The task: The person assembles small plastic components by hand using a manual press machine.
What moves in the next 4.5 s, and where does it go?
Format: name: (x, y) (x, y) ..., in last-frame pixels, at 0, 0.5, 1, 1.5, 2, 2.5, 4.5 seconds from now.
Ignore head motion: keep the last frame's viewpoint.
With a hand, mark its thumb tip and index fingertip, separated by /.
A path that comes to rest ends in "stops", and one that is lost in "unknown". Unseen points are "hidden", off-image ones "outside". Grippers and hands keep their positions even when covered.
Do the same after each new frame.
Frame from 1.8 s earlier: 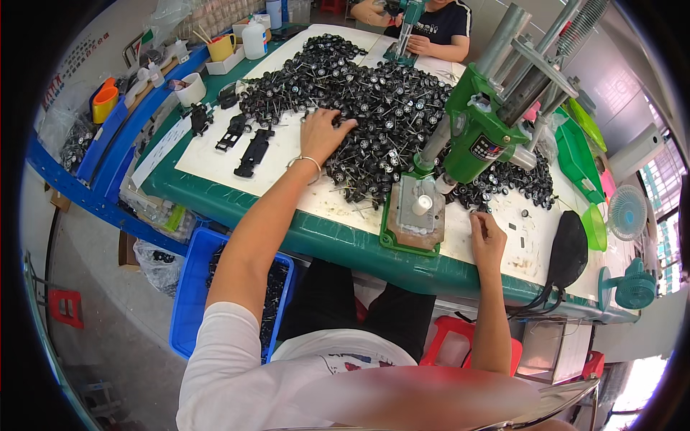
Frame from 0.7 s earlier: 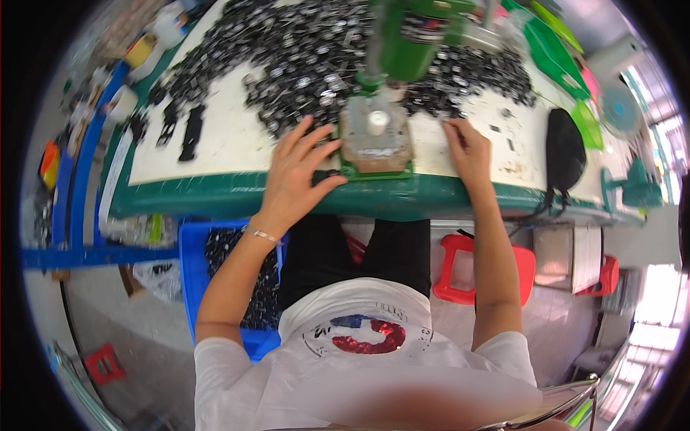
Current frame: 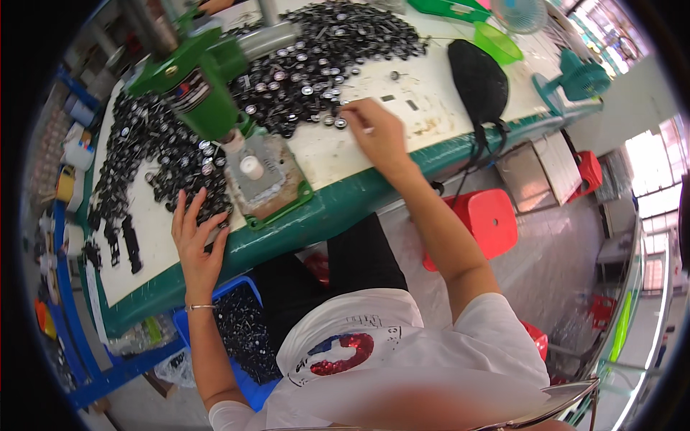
black toy wheel with metal axle: hidden hidden (196, 226) (204, 220) (212, 214) (185, 236) (247, 153)
small black toy wheel: hidden (381, 121) (357, 114) (327, 124) (245, 166) stops
left hand: (225, 229)/(223, 220) (212, 228)/(206, 227) (210, 216)/(203, 215) (234, 214)/(234, 215) (204, 215)/(205, 207) (193, 236)/(191, 215) (255, 153)/(254, 143)
right hand: (345, 116)/(347, 108) (368, 123)/(368, 114) (352, 120)/(353, 110) (314, 123)/(305, 105) (263, 167)/(254, 156) (298, 162)/(291, 135) unknown

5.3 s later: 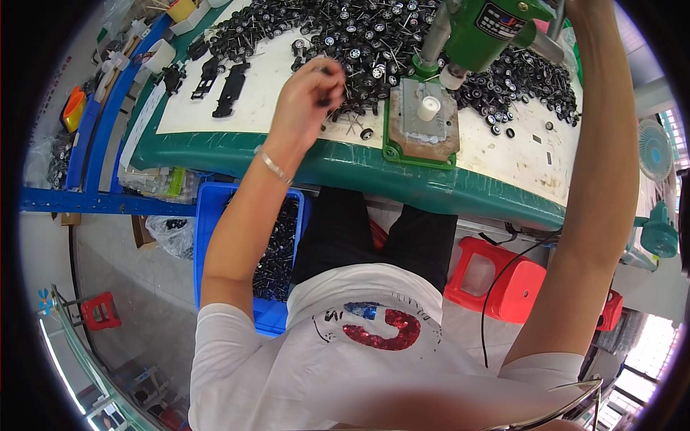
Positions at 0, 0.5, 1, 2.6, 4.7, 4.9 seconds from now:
metal press lever: hidden (554, 33) (554, 33) (564, 4) (600, 41) (598, 38)
black toy wheel with metal axle: (325, 86) (357, 133) (343, 90) (415, 84) (406, 92) (414, 88)
black toy wheel with metal axle: hidden hidden (377, 88) (444, 89) (433, 96) (440, 96)
small black toy wheel: hidden hidden (499, 131) (432, 105) stops
left hand: (333, 77)/(340, 70) (364, 139)/(362, 127) (377, 98)/(377, 82) (445, 93)/(444, 88) (435, 98)/(433, 84) (442, 100)/(438, 78)

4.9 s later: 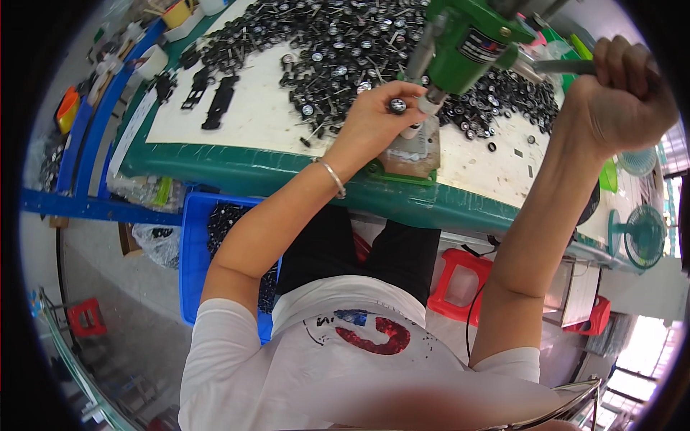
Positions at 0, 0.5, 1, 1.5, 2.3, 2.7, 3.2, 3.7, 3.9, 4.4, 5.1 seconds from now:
metal press lever: (574, 67) (555, 30) (551, 28) (547, 42) (547, 42) (547, 42) (547, 42) (559, 38) (566, 46) (581, 62) (545, 13)
black toy wheel with metal axle: (398, 106) (402, 100) (269, 129) (273, 116) (326, 103) (364, 103) (388, 106) (392, 107) (390, 108) (403, 110) (291, 98)
black toy wheel with metal axle: (423, 113) (422, 103) (283, 125) (290, 108) (334, 96) (375, 97) (399, 99) (403, 100) (401, 102) (416, 102) (304, 93)
black toy wheel with metal axle: hidden hidden hidden hidden (367, 94) (403, 96) (419, 109) (423, 112) (421, 112) hidden hidden
small black toy wheel: hidden hidden hidden (481, 137) (417, 120) (413, 123) (413, 123) (413, 123) (413, 123) hidden hidden
left hand: (425, 117)/(422, 95) (424, 110)/(425, 99) (299, 136)/(300, 126) (316, 119)/(307, 117) (364, 103)/(364, 101) (401, 108)/(397, 105) (421, 115)/(421, 108) (423, 117)/(422, 111) (424, 119)/(421, 113) (433, 116)/(430, 105) (331, 98)/(330, 98)

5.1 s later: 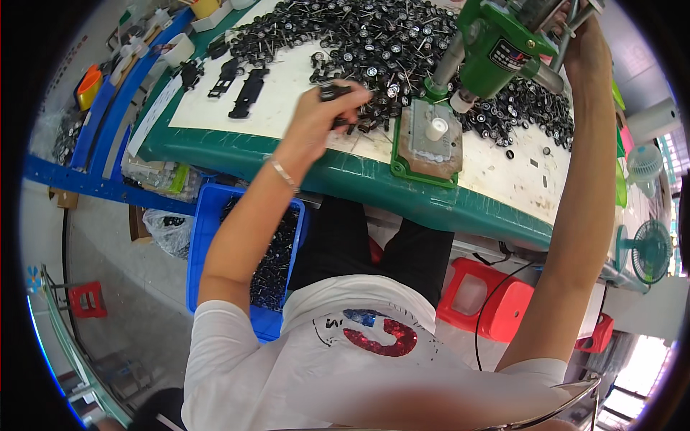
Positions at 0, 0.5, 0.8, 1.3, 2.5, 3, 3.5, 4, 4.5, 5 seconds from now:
metal press lever: (568, 34) (562, 55) (562, 55) (562, 55) (567, 42) (585, 71) (572, 52) (564, 40) (572, 48) (572, 48)
black toy wheel with metal axle: (328, 94) (342, 133) (332, 112) (362, 112) (419, 106) (419, 112) (419, 106) (354, 120) (373, 121) (343, 101)
black toy wheel with metal axle: hidden hidden (372, 103) (401, 102) (451, 115) (449, 119) (449, 106) hidden hidden hidden
small black toy wheel: hidden (493, 133) (497, 137) (440, 125) (440, 129) (440, 129) (441, 126) hidden hidden hidden
small black toy wheel: hidden hidden hidden hidden hidden hidden hidden hidden (485, 140) (453, 121)
left hand: (367, 98)/(364, 98) (356, 133)/(348, 128) (369, 118)/(368, 112) (400, 111)/(402, 112) (453, 119)/(450, 113) (449, 122)/(446, 114) (447, 114)/(445, 113) (382, 126)/(369, 123) (381, 125)/(373, 116) (381, 103)/(381, 99)
right hand: (576, 3)/(568, 2) (488, 135)/(492, 131) (483, 134)/(490, 131) (447, 132)/(452, 122) unknown

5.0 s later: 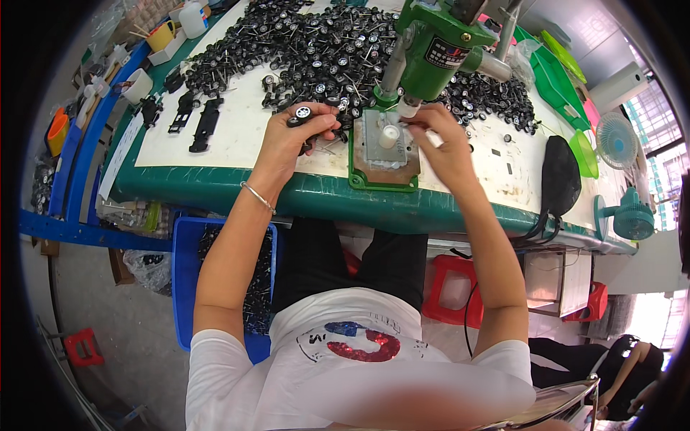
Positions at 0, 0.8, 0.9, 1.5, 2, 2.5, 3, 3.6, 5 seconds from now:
metal press lever: (509, 27) (509, 27) (509, 27) (517, 34) (523, 54) (520, 51) (538, 64) (535, 44) (512, 30)
black toy wheel with metal axle: (294, 121) (362, 115) (362, 116) (366, 118) (366, 116) (363, 114) (363, 118) (371, 117) hidden
black toy wheel with metal axle: (342, 116) (402, 115) (400, 115) (405, 118) (403, 118) (400, 120) (399, 123) (404, 115) hidden
left hand: (331, 118)/(331, 113) (400, 127)/(395, 123) (399, 127)/(393, 123) (401, 126)/(398, 122) (402, 126)/(399, 120) (400, 123)/(395, 118) (399, 126)/(395, 119) (403, 123)/(400, 118) (328, 143)/(327, 140)
right hand: (415, 129)/(410, 119) (510, 54)/(496, 41) (525, 6)/(508, 1) outside unknown

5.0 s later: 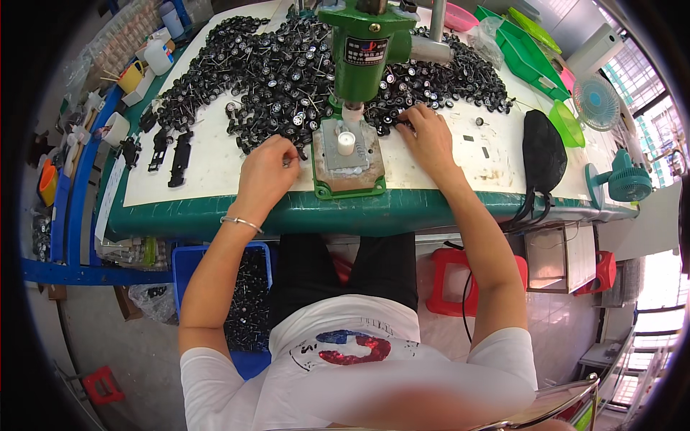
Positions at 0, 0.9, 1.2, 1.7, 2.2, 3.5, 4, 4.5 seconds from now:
metal press lever: (438, 19) (438, 19) (438, 19) (438, 19) (438, 19) (447, 16) (461, 24) (446, 1)
black toy wheel with metal axle: (289, 159) (331, 121) (353, 124) (340, 116) (333, 116) (353, 125) (359, 123) (288, 133)
small black toy wheel: (405, 124) (346, 136) (346, 136) (345, 136) (348, 136) (347, 141) (315, 140) (285, 140)
left hand: (292, 159)/(290, 157) (329, 132)/(330, 125) (349, 134)/(349, 128) (335, 127)/(336, 121) (329, 129)/(329, 120) (354, 127)/(356, 122) (367, 131)/(364, 113) (305, 138)/(306, 138)
right hand: (401, 127)/(405, 120) (359, 144)/(357, 131) (395, 107)/(402, 77) (350, 145)/(348, 128) (348, 125)/(347, 123) unknown

